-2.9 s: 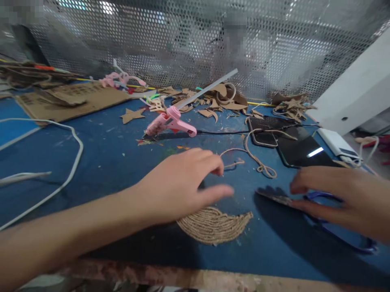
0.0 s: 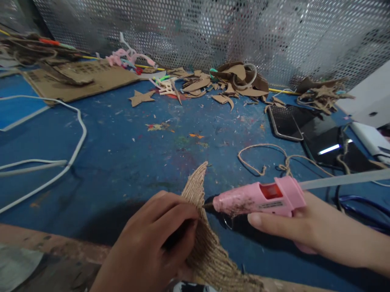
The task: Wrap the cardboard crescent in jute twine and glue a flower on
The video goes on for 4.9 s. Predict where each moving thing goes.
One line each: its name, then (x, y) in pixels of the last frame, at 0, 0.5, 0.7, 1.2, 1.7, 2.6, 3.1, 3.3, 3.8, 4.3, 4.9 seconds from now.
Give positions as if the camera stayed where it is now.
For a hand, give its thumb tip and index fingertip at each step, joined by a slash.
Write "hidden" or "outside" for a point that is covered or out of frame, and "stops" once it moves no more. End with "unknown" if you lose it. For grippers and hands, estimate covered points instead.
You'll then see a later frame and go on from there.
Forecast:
twine-covered cardboard crescent: (205, 239) (204, 239) (204, 239) (204, 240) (196, 240) (203, 245) (243, 226) (253, 206) (270, 229) (265, 214) (260, 213)
pink hot glue gun: (262, 200) (264, 203) (265, 205) (272, 209) (218, 109) (204, 114) stops
left hand: (189, 221)/(201, 222) (190, 222)/(202, 224) (189, 221)/(202, 224) (190, 221)/(202, 223) (190, 245)/(186, 217) (180, 237)/(184, 201) (243, 222)/(202, 174) (255, 212)/(229, 177) (262, 214)/(235, 180) (268, 217)/(241, 176) (271, 224)/(241, 183)
right hand: (246, 232)/(223, 208) (247, 233)/(224, 211) (252, 240)/(225, 214) (265, 253)/(232, 223) (209, 124)/(208, 120) outside/(240, 273) outside (289, 285)/(315, 255) (289, 253)/(288, 238) (276, 247)/(279, 247) (272, 248)/(279, 255)

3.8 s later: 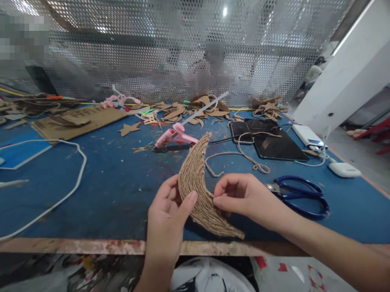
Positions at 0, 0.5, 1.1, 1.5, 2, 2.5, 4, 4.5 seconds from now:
left hand: (196, 189)/(187, 175) (200, 190)/(192, 172) (203, 195)/(192, 176) (204, 195)/(193, 177) (208, 199)/(201, 178) (212, 201)/(202, 180) (201, 191)/(201, 177) (196, 188)/(188, 179)
right hand: (210, 207)/(216, 203) (210, 210)/(212, 210) (210, 212)/(212, 215) (217, 197)/(218, 196) (219, 198)/(216, 203) (217, 195)/(222, 203) (214, 198)/(220, 181) (217, 181)/(221, 184)

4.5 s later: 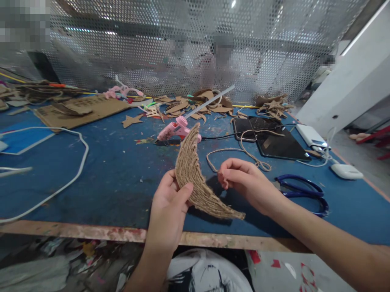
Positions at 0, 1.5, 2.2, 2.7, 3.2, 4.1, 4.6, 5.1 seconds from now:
twine-covered cardboard crescent: (193, 182) (170, 189) (166, 186) (170, 186) (178, 192) (184, 194) (186, 193) (185, 189)
pink hot glue gun: (177, 130) (247, 185) (250, 183) (251, 180) (248, 191) (251, 200) (255, 192) (260, 184)
left hand: (197, 180)/(189, 171) (167, 177)/(167, 163) (172, 187)/(175, 164) (176, 186)/(178, 162) (177, 188)/(183, 165) (185, 194)/(195, 173) (188, 197)/(197, 174) (185, 192)/(194, 171)
right hand: (219, 174)/(222, 177) (233, 187)/(229, 190) (235, 190)/(231, 187) (242, 187)/(232, 184) (233, 192)/(228, 193) (240, 181)/(237, 193) unknown

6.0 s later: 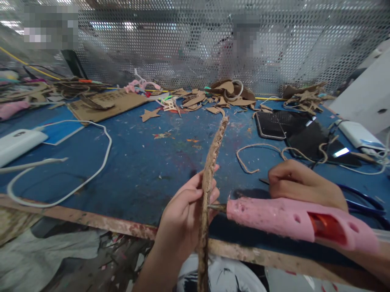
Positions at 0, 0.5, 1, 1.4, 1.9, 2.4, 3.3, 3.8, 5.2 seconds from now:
twine-covered cardboard crescent: (207, 191) (203, 187) (205, 179) (208, 178) (209, 182) (200, 178) (229, 155) (228, 158) (220, 175)
pink hot glue gun: (297, 221) (290, 214) (301, 193) (296, 194) (297, 193) (283, 157) (292, 165) stops
left hand: (205, 194)/(215, 169) (200, 186)/(203, 165) (201, 182)/(195, 166) (206, 185)/(200, 168) (207, 183)/(202, 165) (197, 174)/(190, 156) (224, 159)/(223, 148) (227, 168)/(226, 149) (224, 158)/(229, 166)
right hand: (269, 186)/(274, 189) (276, 181)/(277, 193) (284, 172)/(280, 186) (284, 175)/(280, 185) (283, 174)/(278, 186) (271, 157)/(275, 159) (242, 169)/(244, 150) (241, 168)/(243, 154) (245, 193)/(238, 179)

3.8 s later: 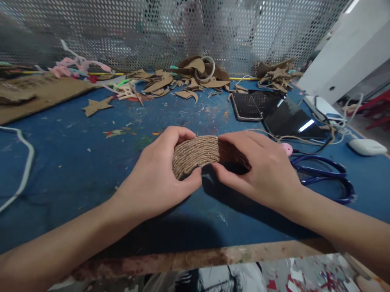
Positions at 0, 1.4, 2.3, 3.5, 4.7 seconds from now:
twine-covered cardboard crescent: (200, 152) (188, 180) (214, 177) (217, 184) (216, 181)
left hand: (200, 166)/(196, 141) (192, 154)/(201, 164) (214, 176)/(204, 162) (213, 183)/(209, 169) (215, 179)/(206, 166)
right hand: (217, 163)/(218, 145) (221, 200)/(213, 180) (233, 185)/(228, 176) (234, 199)/(236, 191) (232, 206)/(237, 186)

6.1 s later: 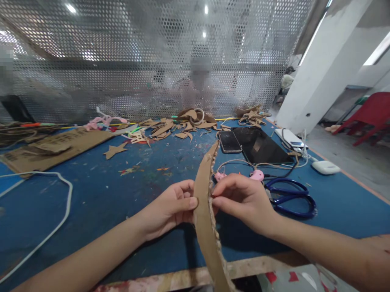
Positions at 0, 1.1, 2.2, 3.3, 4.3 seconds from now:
twine-covered cardboard crescent: (204, 203) (207, 206) (171, 153) (174, 178) (176, 182)
pink hot glue gun: (241, 176) (241, 176) (241, 176) (228, 191) (229, 197)
left hand: (201, 204)/(204, 194) (204, 210)/(206, 196) (169, 160)/(157, 162) (174, 163)/(176, 161) (178, 167)/(180, 165)
right hand: (212, 207)/(215, 200) (217, 209)/(219, 214) (231, 158)/(232, 159) (228, 190)/(220, 185) (230, 192)/(220, 192)

